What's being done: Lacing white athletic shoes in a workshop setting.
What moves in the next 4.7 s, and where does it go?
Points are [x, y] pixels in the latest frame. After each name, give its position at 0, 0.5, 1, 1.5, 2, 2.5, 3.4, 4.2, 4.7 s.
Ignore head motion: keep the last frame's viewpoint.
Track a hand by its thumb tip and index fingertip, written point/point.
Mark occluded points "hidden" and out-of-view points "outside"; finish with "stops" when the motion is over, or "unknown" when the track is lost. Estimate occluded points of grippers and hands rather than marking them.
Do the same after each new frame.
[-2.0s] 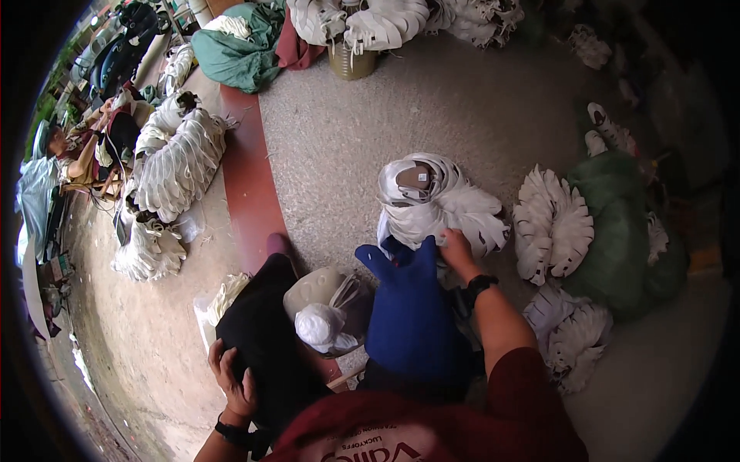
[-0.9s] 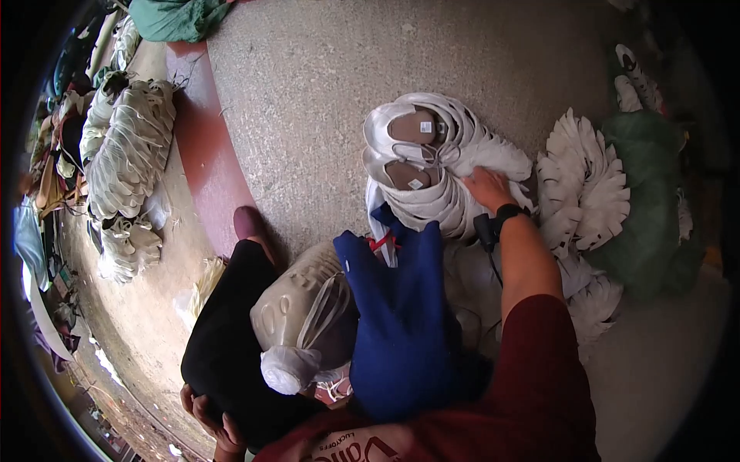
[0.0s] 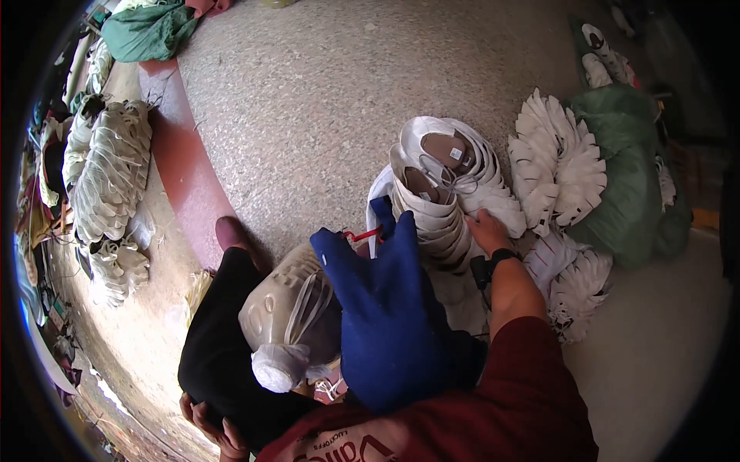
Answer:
thin white tie string: [445, 177] [444, 175] [454, 183] [460, 187] [451, 185] [466, 211] [445, 187] [453, 188] [555, 262]
left hand: [225, 421]/[199, 401] [225, 422]/[199, 400] [223, 420]/[197, 401] [223, 420]/[197, 400] [223, 418]/[198, 399] [224, 413]/[202, 396] [222, 416]/[200, 401] [224, 415]/[202, 400] [224, 406]/[207, 392]
right hand: [470, 215]/[482, 217] [452, 178]/[449, 178] [464, 183]/[463, 189] [473, 185]/[479, 184] [466, 178]/[467, 184] [490, 226]/[496, 236] [453, 179]/[462, 185] [458, 181]/[460, 190] [636, 241]/[626, 263]

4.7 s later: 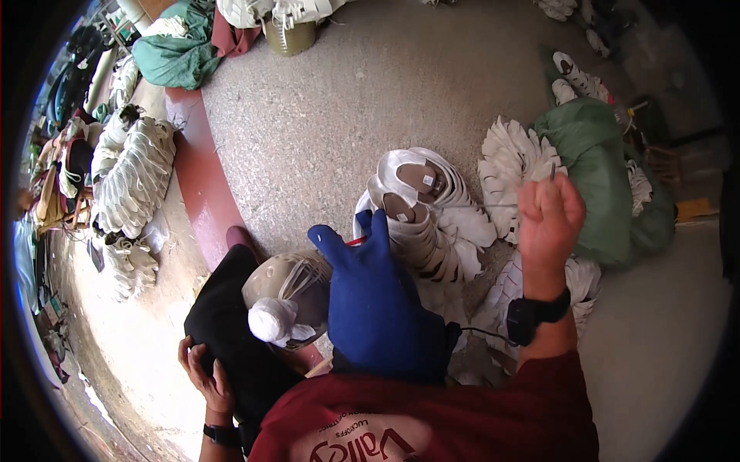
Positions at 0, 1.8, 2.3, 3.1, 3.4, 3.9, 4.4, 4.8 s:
small stack of white shoe uppers: [407, 222] [386, 238] [391, 223] [389, 219] [381, 222] [384, 209] [496, 164] [433, 150]
left hand: [215, 362]/[202, 347] [207, 364]/[194, 352] [221, 365]/[206, 354] [221, 363]/[207, 351] [223, 365]/[208, 353] [228, 361]/[214, 351] [229, 356]/[215, 347] [252, 391]/[232, 382]
right hand: [545, 182]/[548, 206] [405, 266]/[410, 267] [402, 248]/[408, 245] [379, 210]/[389, 205] [376, 212]/[385, 208] [392, 219]/[399, 216] [511, 206]/[511, 196] [448, 239]/[412, 219]

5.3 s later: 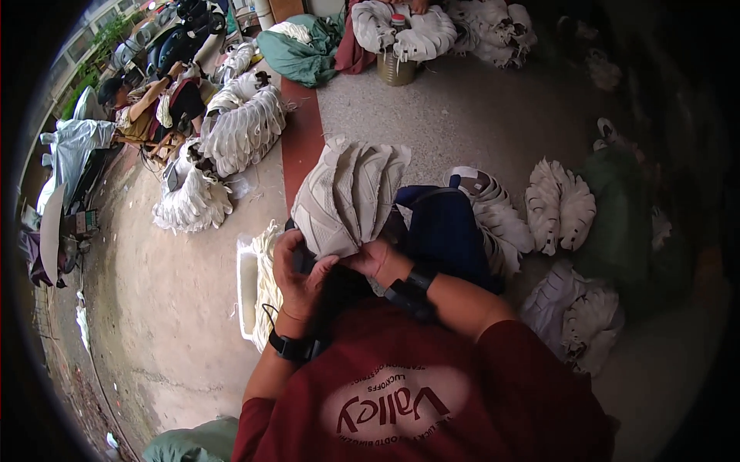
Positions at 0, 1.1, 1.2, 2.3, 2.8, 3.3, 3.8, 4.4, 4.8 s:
small stack of white shoe uppers: [347, 196] [374, 198] [373, 197] [372, 201] [367, 205] [367, 210] [370, 215] [372, 211] [362, 198]
left hand: [338, 256]/[303, 236] [382, 233]/[384, 215] [382, 233]/[384, 215] [375, 225]/[360, 203] [360, 233]/[353, 213] [363, 222]/[359, 224] [338, 173]/[335, 178] [369, 211]/[350, 188] [379, 226]/[361, 193]
right hand: [354, 215]/[329, 218] [423, 304]/[416, 304] [418, 293]/[412, 292] [393, 242]/[397, 209] [388, 231]/[390, 199] [385, 208]/[389, 206] [374, 170]/[380, 172] [400, 172]/[401, 167] [375, 205]/[384, 187]

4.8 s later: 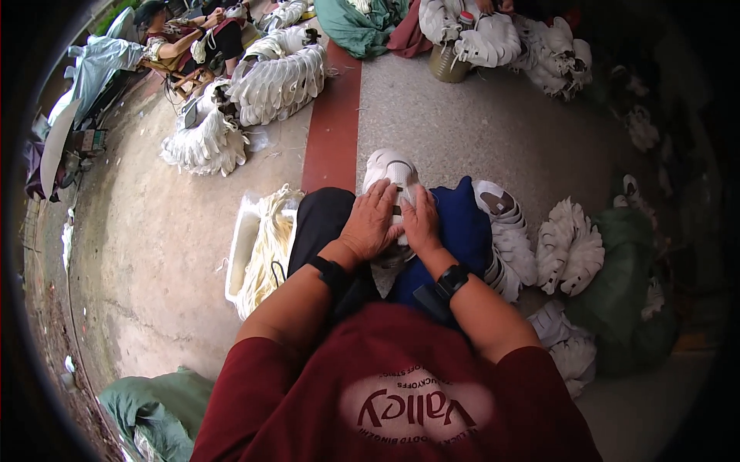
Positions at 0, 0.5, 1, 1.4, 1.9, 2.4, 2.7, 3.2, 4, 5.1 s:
small stack of white shoe uppers: [392, 191] [393, 205] stops
flat white shoelace: hidden hidden hidden [280, 250] [276, 252] [276, 252] [355, 295] [429, 273] [470, 295] [321, 261]
flat white shoelace: hidden hidden hidden hidden hidden [276, 252] [338, 299] [427, 305] [474, 345] [415, 293]
left hand: [404, 226]/[394, 186] [357, 218]/[356, 201] [284, 253]/[273, 247] [283, 249]/[283, 253] [279, 250]/[279, 253] [278, 255]/[280, 263] [353, 300]/[356, 305] [383, 289]/[385, 292] [430, 299]/[428, 296] [328, 252]/[331, 250]
right hand: [404, 202]/[417, 185] [440, 212]/[445, 196] [465, 217]/[470, 207] [466, 219]/[471, 207] [465, 217]/[471, 205] [460, 214]/[467, 203] [387, 262]/[375, 237] [492, 271]/[489, 275] [528, 286]/[528, 281] [542, 287]/[541, 286]

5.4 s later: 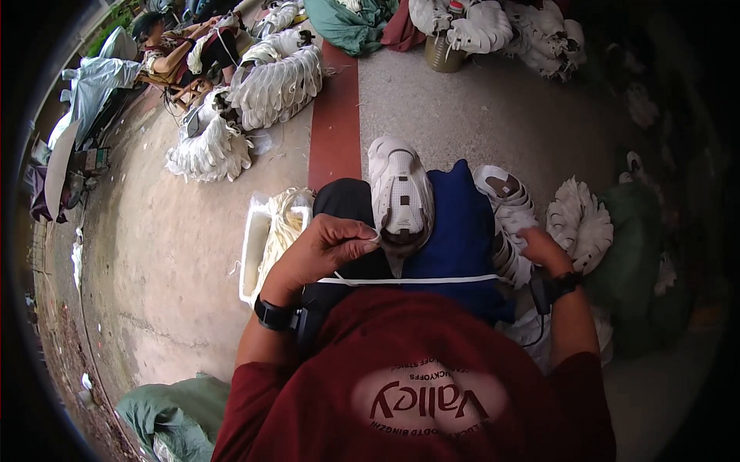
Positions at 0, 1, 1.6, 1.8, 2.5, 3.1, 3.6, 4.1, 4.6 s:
flat white shoelace: [372, 239] [369, 225] [385, 190] [386, 186] [391, 181] [393, 179] [389, 182] [402, 181] [407, 178]
left hand: [373, 246]/[376, 240] [338, 222]/[337, 208] [382, 190]/[381, 193] [382, 187]/[381, 189] [384, 180]/[382, 179] [387, 178]/[387, 181] [384, 185]/[383, 184] [398, 184]/[392, 182] [392, 188]/[386, 182]
right hand: [523, 254]/[521, 239] [404, 222]/[406, 226] [407, 185]/[418, 181] [403, 185]/[414, 180] [401, 180]/[409, 179] [401, 180]/[410, 178] [409, 186]/[413, 182] [409, 185]/[412, 180] [432, 178]/[432, 174]

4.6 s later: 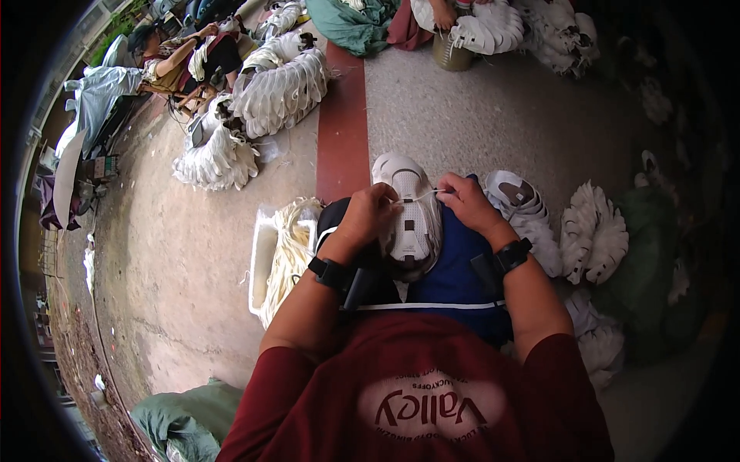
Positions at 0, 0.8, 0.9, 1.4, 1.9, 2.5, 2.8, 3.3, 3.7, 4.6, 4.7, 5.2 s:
small stack of white shoe uppers: [408, 215] [408, 215] [408, 215] [408, 215] [408, 215] [408, 215] [406, 215] [405, 214] [404, 205] [399, 202] [402, 205] [400, 209]
flat white shoelace: [414, 198] [402, 199] [396, 201] [392, 200] [396, 198] [395, 201] [393, 205] [400, 202] [416, 191] [389, 223] [392, 217] [388, 194]
left hand: [399, 209]/[392, 202] [218, 262]/[220, 268] [195, 268]/[197, 274] [199, 294]/[202, 296] [254, 310]/[246, 311] [296, 254]/[300, 263] [340, 234]/[342, 243] [398, 219]/[396, 227] [415, 202]/[412, 205] [395, 224]/[393, 233] [390, 218]/[391, 223] [387, 192]/[384, 192]
right hand: [441, 197]/[440, 192] [602, 209]/[603, 206] [630, 232]/[635, 229] [617, 268]/[621, 265] [553, 248]/[557, 247] [432, 198]/[435, 202] [425, 192]/[425, 190] [417, 194]/[424, 193] [424, 199]/[420, 197] [407, 208]/[410, 206] [409, 211]/[406, 202] [406, 213]/[403, 194]

